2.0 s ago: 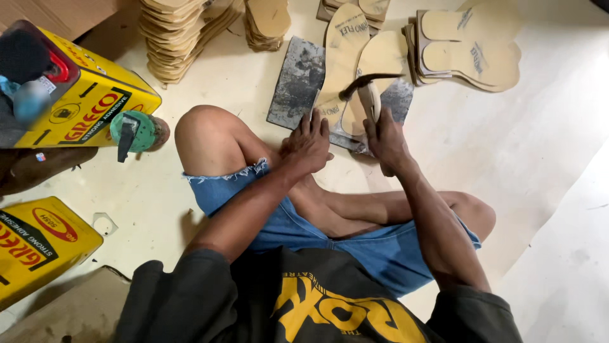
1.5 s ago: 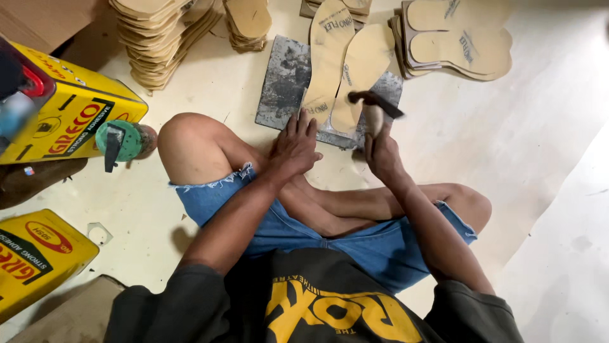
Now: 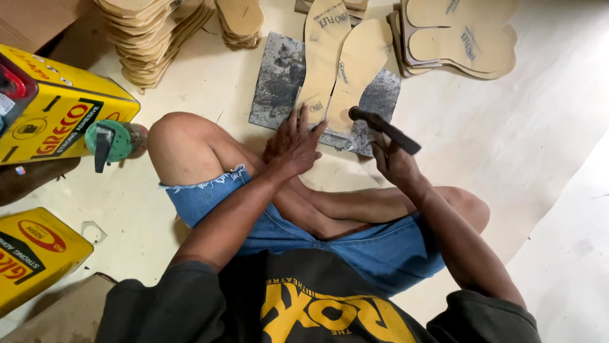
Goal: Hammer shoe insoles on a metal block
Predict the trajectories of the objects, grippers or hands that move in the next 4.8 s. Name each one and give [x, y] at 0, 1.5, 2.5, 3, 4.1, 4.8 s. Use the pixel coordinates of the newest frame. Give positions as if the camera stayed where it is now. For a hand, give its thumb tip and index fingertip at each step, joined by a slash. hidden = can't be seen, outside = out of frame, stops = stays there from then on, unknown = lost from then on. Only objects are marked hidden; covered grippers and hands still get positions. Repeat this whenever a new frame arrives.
wooden-handled hammer: [383, 134] [357, 100] [373, 127] [374, 107] [349, 121] [330, 124]
left hand: [319, 155]/[325, 123] [320, 147]/[312, 112] [319, 149]/[313, 114] [320, 150]/[313, 115] [315, 138]/[303, 110] [276, 107]/[256, 89]
right hand: [366, 140]/[376, 128] [345, 122]/[358, 113] [364, 144]/[376, 135] [364, 134]/[377, 128] [342, 144]/[355, 141] [327, 147]/[335, 135]

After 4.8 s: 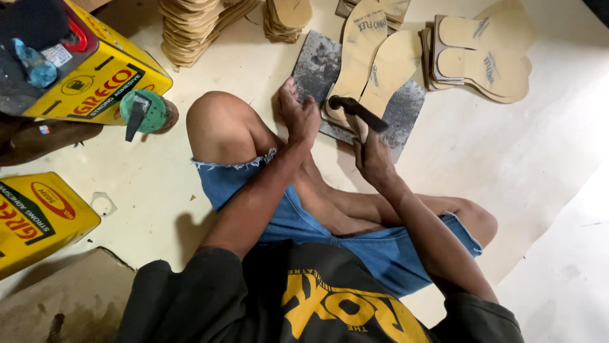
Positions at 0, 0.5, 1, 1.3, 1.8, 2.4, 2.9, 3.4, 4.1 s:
wooden-handled hammer: [360, 121] [346, 97] [367, 82] [382, 93] [352, 113] [368, 119] [403, 108] [414, 144] [417, 136]
joined pair of tan insoles: [373, 65] [375, 64] [374, 57] [374, 66] [372, 69] [373, 67] [379, 68] [384, 72] outside
left hand: [309, 100]/[292, 80] [316, 99]/[292, 79] [333, 113]/[320, 94] [331, 115]/[321, 98] [327, 112]/[319, 96] [330, 113]/[322, 96] [340, 126]/[330, 97] [361, 108]/[349, 91] outside
right hand: [354, 143]/[363, 133] [349, 119]/[360, 112] [354, 108]/[368, 107] [363, 119]/[375, 118] [353, 131]/[364, 128] [364, 138]/[375, 136] [391, 130]/[392, 127] [397, 147]/[394, 149] [398, 140]/[396, 147]

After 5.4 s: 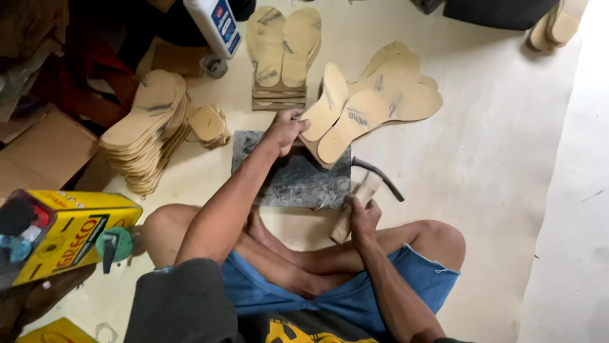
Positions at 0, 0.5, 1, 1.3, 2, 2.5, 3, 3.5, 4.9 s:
wooden-handled hammer: [365, 191] [361, 190] [355, 199] [341, 206] [280, 164] [296, 163] [315, 169] [325, 171] [340, 197]
joined pair of tan insoles: [341, 114] [302, 158] [307, 156] [304, 139] [303, 135] [304, 137] stops
left hand: [312, 123]/[307, 115] [277, 195]/[271, 188] [272, 188]/[275, 172] [280, 185]/[274, 175] [298, 221]/[283, 190] [298, 219]/[286, 190] [298, 219]/[287, 191] [300, 219]/[290, 191] [301, 221]/[292, 191]
right hand: [349, 196]/[355, 200] [342, 200]/[354, 202] [335, 205]/[340, 204] [327, 214]/[334, 215] [283, 187]/[291, 175] [296, 184]/[305, 174] [307, 189]/[317, 182] [328, 188]/[338, 180] [335, 199]/[343, 198]

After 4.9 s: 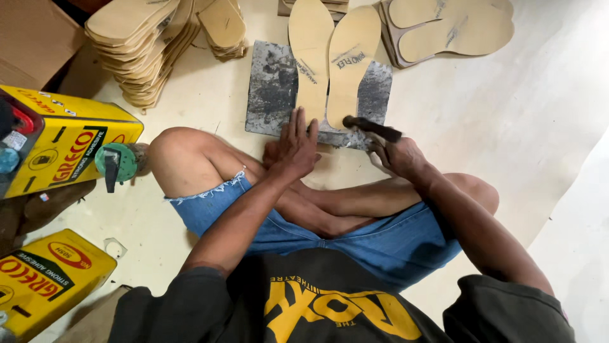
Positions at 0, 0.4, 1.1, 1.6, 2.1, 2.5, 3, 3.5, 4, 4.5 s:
wooden-handled hammer: [376, 135] [370, 135] [344, 107] [346, 100] [349, 120] [375, 137] [373, 105] [355, 113] [336, 107] [345, 120]
left hand: [320, 158]/[314, 123] [319, 159]/[313, 122] [320, 157]/[312, 122] [319, 159]/[311, 125] [319, 157]/[312, 125] [319, 157]/[324, 123] [321, 155]/[324, 121] [319, 157]/[314, 120] [318, 158]/[307, 130] [313, 147]/[303, 118]
right hand: [369, 137]/[378, 137] [369, 145]/[381, 138] [346, 133]/[360, 127] [342, 119]/[357, 113] [354, 147]/[360, 134] [374, 145]/[383, 140] [369, 132]/[383, 126] [357, 131]/[369, 122] [334, 124]/[347, 115] [341, 142]/[352, 136]

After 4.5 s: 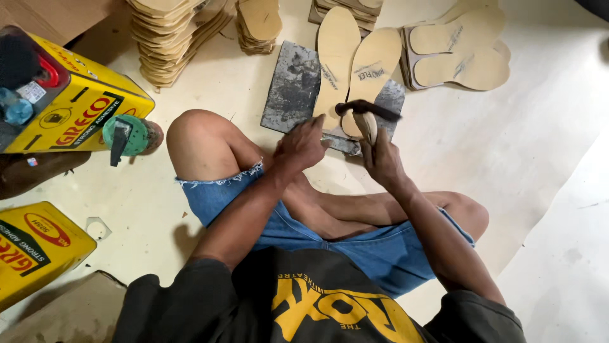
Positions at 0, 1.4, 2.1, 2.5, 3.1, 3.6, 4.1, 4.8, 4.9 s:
wooden-handled hammer: [366, 122] [338, 102] [348, 106] [342, 119] [359, 107] [349, 86] [366, 106] [398, 143] [403, 139]
joined pair of tan insoles: [353, 71] [355, 65] [356, 64] [354, 71] [352, 74] [352, 68] [352, 73] [365, 80] [369, 63]
left hand: [331, 143]/[325, 113] [328, 135]/[308, 108] [328, 139]/[317, 118] [310, 126]/[296, 104] [330, 147]/[318, 116] [327, 145]/[318, 115] [327, 141]/[316, 119] [350, 101]/[345, 88] [358, 69]/[355, 51]
right hand: [360, 142]/[371, 138] [337, 125]/[346, 119] [344, 125]/[354, 122] [345, 141]/[355, 137] [360, 129]/[371, 126] [339, 121]/[349, 117] [361, 127]/[371, 126] [383, 144]/[382, 148] [383, 143]/[382, 148]

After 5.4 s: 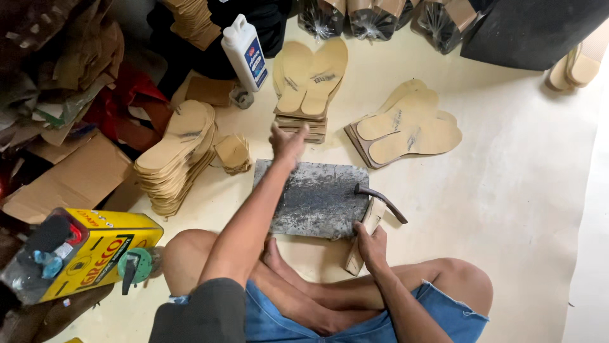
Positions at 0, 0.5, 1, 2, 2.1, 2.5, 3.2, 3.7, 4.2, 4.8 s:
wooden-handled hammer: [373, 215] [372, 215] [375, 219] [307, 204] [302, 207] [318, 200] [338, 192] [360, 203] [364, 204] [372, 230]
joined pair of tan insoles: [408, 131] [409, 132] [382, 133] [322, 172] [320, 173] [322, 171] [320, 170] [319, 172] stops
left hand: [309, 124]/[282, 121] [375, 140]/[364, 120] [355, 140]/[353, 135] [315, 251]/[304, 219] [314, 251]/[303, 218] stops
right hand: [355, 223]/[360, 227] [357, 221]/[363, 227] [364, 225]/[371, 229] [303, 218]/[315, 207] [301, 219]/[312, 209] [318, 215]/[330, 208] [341, 215]/[353, 210] [361, 218]/[371, 212] [366, 226]/[376, 221] [372, 237]/[383, 239]

